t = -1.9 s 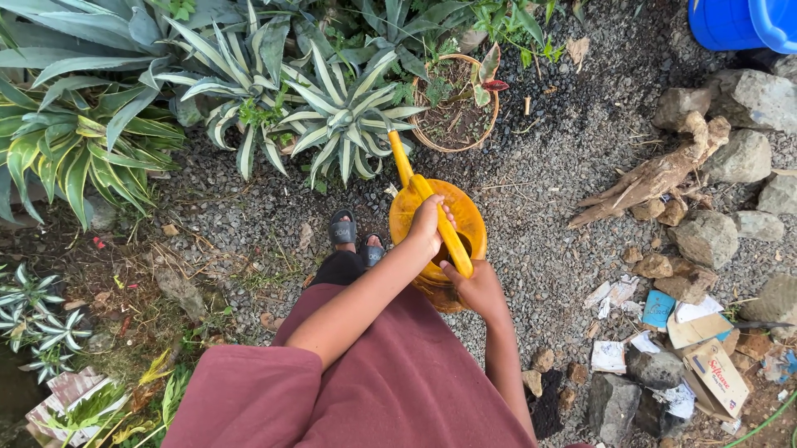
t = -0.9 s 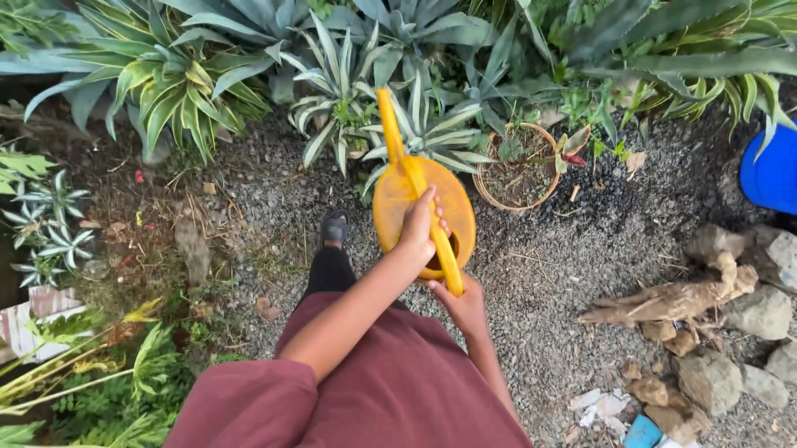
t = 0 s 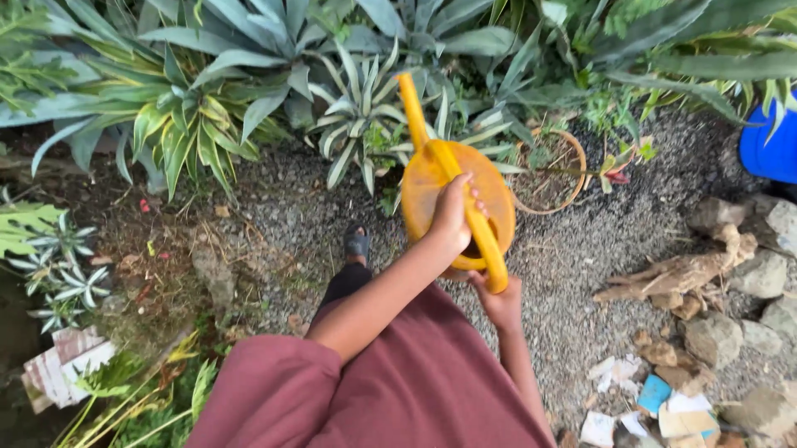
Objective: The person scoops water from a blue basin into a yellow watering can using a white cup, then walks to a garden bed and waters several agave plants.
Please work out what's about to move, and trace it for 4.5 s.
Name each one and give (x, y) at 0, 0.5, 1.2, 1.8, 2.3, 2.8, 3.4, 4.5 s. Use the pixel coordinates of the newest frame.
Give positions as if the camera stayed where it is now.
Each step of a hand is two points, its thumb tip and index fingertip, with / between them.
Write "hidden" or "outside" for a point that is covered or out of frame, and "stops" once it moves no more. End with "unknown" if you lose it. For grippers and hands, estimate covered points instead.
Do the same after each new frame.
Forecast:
yellow watering can: (458, 205) (463, 211) (465, 171) (509, 142) (514, 132) (526, 125) (528, 124) (506, 128)
left hand: (467, 172)/(465, 182) (476, 172)/(471, 181) (478, 132)/(472, 140) (523, 100)/(517, 109) (531, 89)/(523, 97) (543, 84)/(536, 93) (546, 83)/(537, 91) (528, 91)/(518, 100)
right hand: (465, 274)/(477, 290) (469, 272)/(483, 295) (470, 226)/(479, 246) (510, 189)/(522, 210) (516, 177)/(528, 196) (527, 172)/(538, 191) (529, 170)/(542, 190) (506, 186)/(513, 204)

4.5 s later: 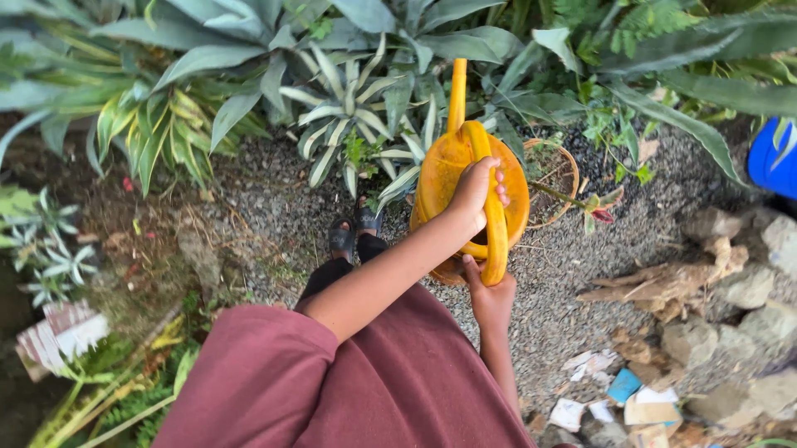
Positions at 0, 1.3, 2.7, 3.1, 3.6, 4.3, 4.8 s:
yellow watering can: (472, 197) (354, 209) (375, 168) (375, 172) (372, 172) stops
left hand: (498, 159)/(488, 164) (343, 151)/(342, 157) (361, 112)/(360, 121) (365, 112)/(364, 122) (364, 109)/(362, 118) (368, 114)/(365, 124) (362, 117)/(360, 126)
right hand: (466, 258)/(471, 280) (373, 255)/(393, 274) (399, 216)/(420, 235) (398, 219)/(418, 241) (389, 221)/(408, 242) stops

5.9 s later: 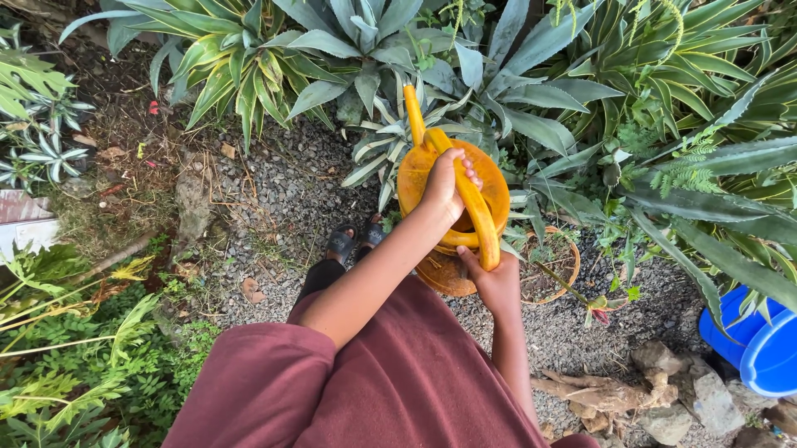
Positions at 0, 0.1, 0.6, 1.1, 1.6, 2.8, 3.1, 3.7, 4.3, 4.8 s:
yellow watering can: (453, 203) (452, 202) (460, 193) (468, 196) (461, 202) (441, 207) (439, 207) (441, 209) (449, 211) (444, 207)
left hand: (464, 151)/(456, 158) (464, 151)/(456, 157) (473, 137)/(465, 143) (482, 138)/(473, 146) (474, 148)/(466, 155) (450, 148)/(442, 156) (447, 149)/(440, 157) (452, 150)/(443, 158) stops
right hand: (456, 251)/(469, 274) (455, 251)/(468, 274) (459, 241)/(471, 264) (466, 242)/(478, 267) (462, 250)/(474, 275) (442, 252)/(455, 279) (440, 254)/(453, 278) (443, 255)/(456, 280) stops

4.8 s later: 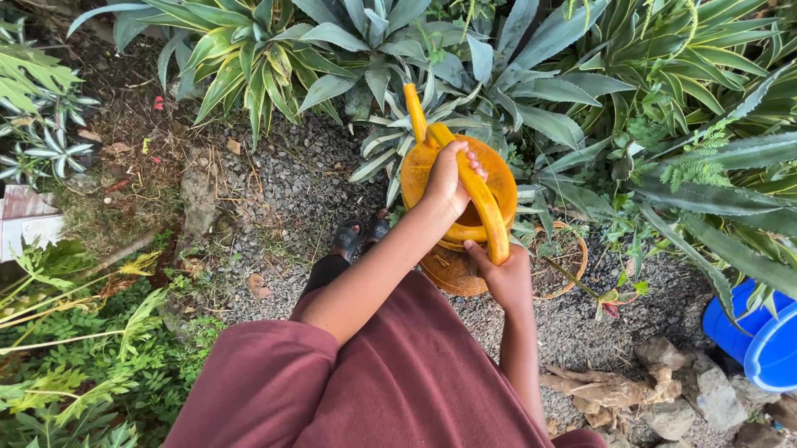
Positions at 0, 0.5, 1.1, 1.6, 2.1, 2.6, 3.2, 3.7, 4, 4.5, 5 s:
yellow watering can: (458, 199) (452, 202) (443, 214) (440, 215) (448, 215) (452, 212) (453, 200) stops
left hand: (469, 143)/(461, 151) (464, 144)/(454, 152) (454, 155)/(447, 162) (450, 155)/(443, 162) (457, 152)/(451, 160) (463, 148)/(454, 157) (464, 132)/(461, 142) (473, 129)/(473, 142) (476, 131)/(474, 145) (475, 130)/(470, 144) (470, 134)/(465, 145)
right hand: (462, 244)/(476, 269) (455, 250)/(471, 274) (448, 260)/(462, 285) (443, 260)/(458, 285) (450, 258)/(465, 283) (457, 250)/(472, 277) (454, 221)/(470, 246) (462, 210)/(477, 233) (465, 211)/(480, 233) (465, 212)/(479, 232) (459, 214)/(473, 234)

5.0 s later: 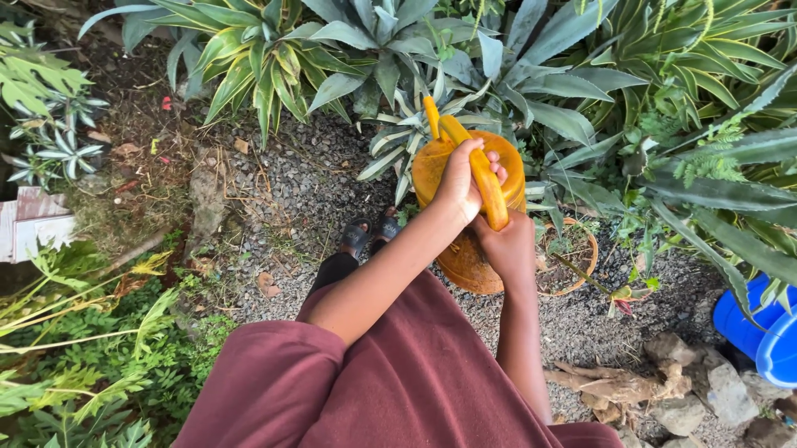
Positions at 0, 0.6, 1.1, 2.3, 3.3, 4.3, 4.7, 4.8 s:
yellow watering can: (468, 200) (464, 201) (457, 205) (497, 257) outside outside outside outside
left hand: (481, 137)/(475, 147) (476, 140)/(469, 150) (466, 144)/(459, 153) (535, 277)/(532, 265) outside outside outside outside
right hand: (470, 217)/(484, 236) (464, 218)/(476, 239) (455, 222)/(469, 240) (454, 331)/(459, 331) outside outside outside outside

